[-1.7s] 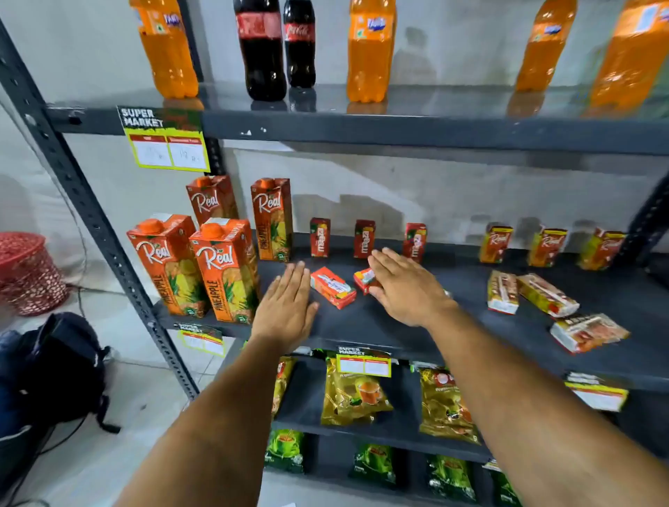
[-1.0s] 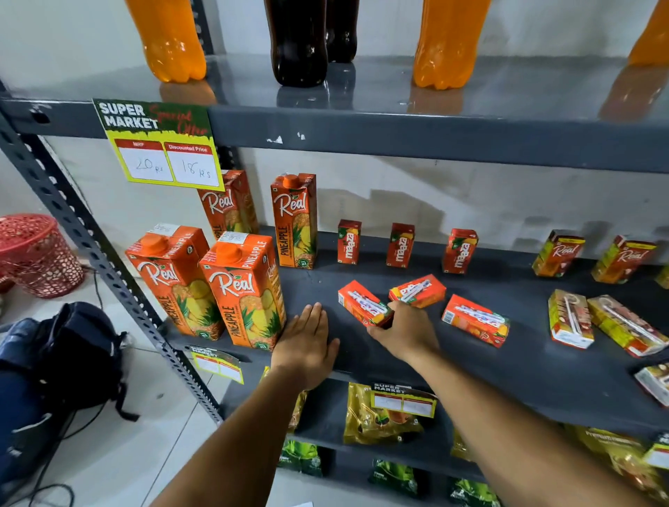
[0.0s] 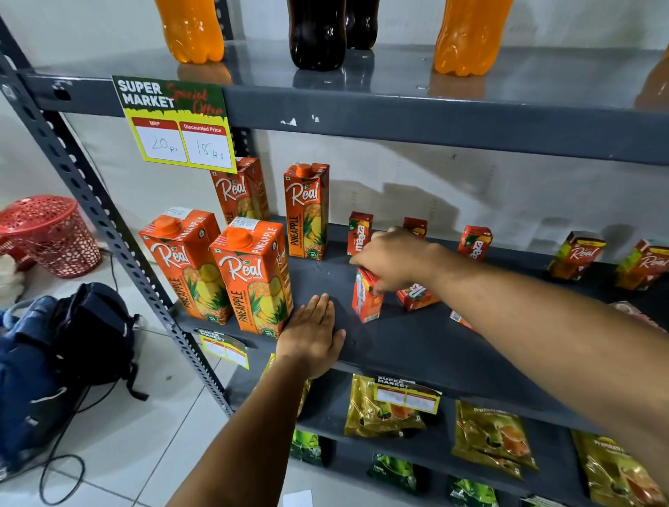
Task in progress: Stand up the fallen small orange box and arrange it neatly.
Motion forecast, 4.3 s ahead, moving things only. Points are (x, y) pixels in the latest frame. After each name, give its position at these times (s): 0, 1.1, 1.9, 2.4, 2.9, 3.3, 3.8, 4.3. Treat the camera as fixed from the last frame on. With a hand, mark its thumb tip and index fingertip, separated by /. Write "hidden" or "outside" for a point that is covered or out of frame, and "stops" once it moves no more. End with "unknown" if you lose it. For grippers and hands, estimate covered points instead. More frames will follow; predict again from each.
small orange Maaza box: (417, 296) (419, 291) (414, 296) (412, 292) (422, 299) (420, 301) (423, 298) (430, 277)
right hand: (368, 287)/(364, 264) (435, 300)/(422, 276) (432, 285)/(402, 269) (401, 279)/(427, 277) (404, 273)/(432, 272) (397, 295)/(402, 265) (424, 287)/(424, 277) (425, 300)/(430, 284)

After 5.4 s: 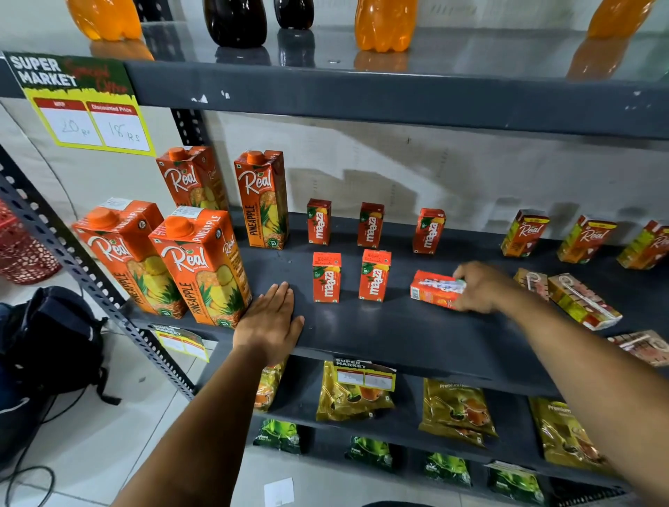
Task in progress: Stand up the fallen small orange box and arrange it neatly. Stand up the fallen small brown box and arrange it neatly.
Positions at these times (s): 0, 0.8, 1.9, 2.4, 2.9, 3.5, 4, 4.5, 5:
small brown Real juice box: (583, 301) hidden (623, 306) (664, 303) (652, 301) (636, 301) stops
small brown Real juice box: (642, 347) (642, 347) (642, 347) (642, 347) (642, 347) (640, 355) outside outside outside
left hand: (301, 313)/(289, 284) (301, 313)/(289, 284) (515, 349)/(489, 314) stops
right hand: (456, 307)/(453, 277) (426, 268)/(445, 253) (587, 331)/(612, 320) (649, 284)/(611, 269) (640, 294)/(627, 262) (664, 360)/(626, 319) outside outside outside

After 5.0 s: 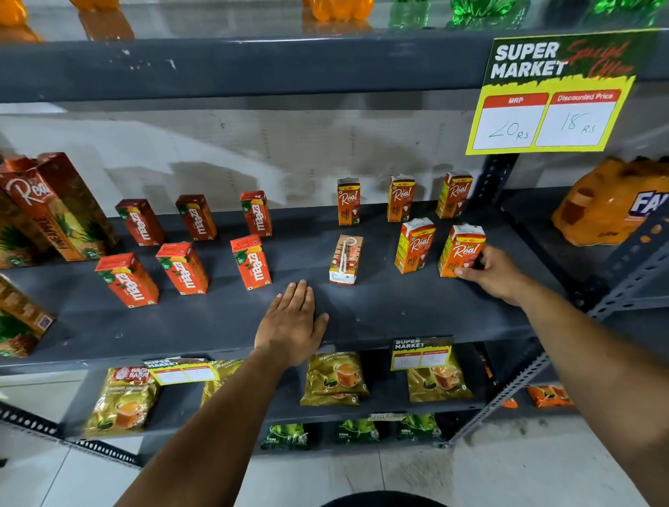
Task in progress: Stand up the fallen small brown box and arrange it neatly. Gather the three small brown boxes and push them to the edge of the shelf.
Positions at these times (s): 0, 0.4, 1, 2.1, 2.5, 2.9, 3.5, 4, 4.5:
small brown Real juice box: (414, 246) (414, 246) (414, 246) (414, 246) (414, 246) (414, 246) (416, 244) (436, 277) (447, 291)
small brown Real juice box: (461, 251) (439, 257) (439, 257) (439, 257) (439, 257) (462, 249) (443, 236) (469, 274) (484, 289)
small brown Real juice box: (346, 259) (346, 259) (347, 254) (344, 259) (346, 255) (351, 253) (388, 245) (404, 273) (414, 291)
left hand: (325, 312)/(309, 283) (325, 311)/(310, 283) (313, 316)/(300, 284) (314, 317)/(300, 286) (312, 318)/(299, 285) (363, 285)/(340, 251) (398, 271)/(384, 247) (418, 307)/(405, 279) (429, 324)/(406, 291)
right hand: (454, 275)/(458, 255) (423, 293)/(429, 274) (331, 277)/(360, 259) (332, 252)/(360, 238) (352, 222)/(373, 192) (461, 267)/(478, 226) (435, 258)/(430, 236) (446, 311)/(445, 273) (451, 323)/(453, 293)

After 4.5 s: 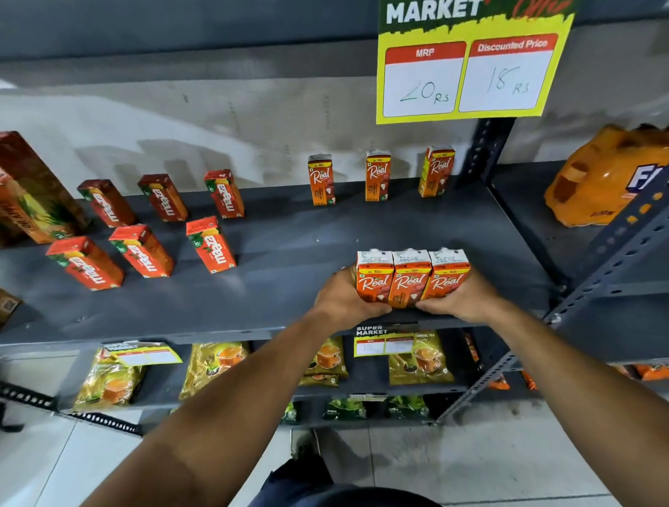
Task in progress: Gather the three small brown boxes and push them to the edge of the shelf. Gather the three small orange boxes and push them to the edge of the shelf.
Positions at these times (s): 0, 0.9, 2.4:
small orange Maaza box: (85, 263) (85, 263) (94, 282)
small orange Maaza box: (142, 251) (142, 251) (128, 282)
small orange Maaza box: (211, 245) (211, 245) (179, 278)
small brown Real juice box: (374, 277) (374, 281) (266, 288)
left hand: (392, 311)/(373, 276) (386, 320)/(356, 254) (117, 312)/(116, 281)
right hand: (416, 310)/(418, 279) (431, 316)/(468, 234) (140, 312)/(153, 270)

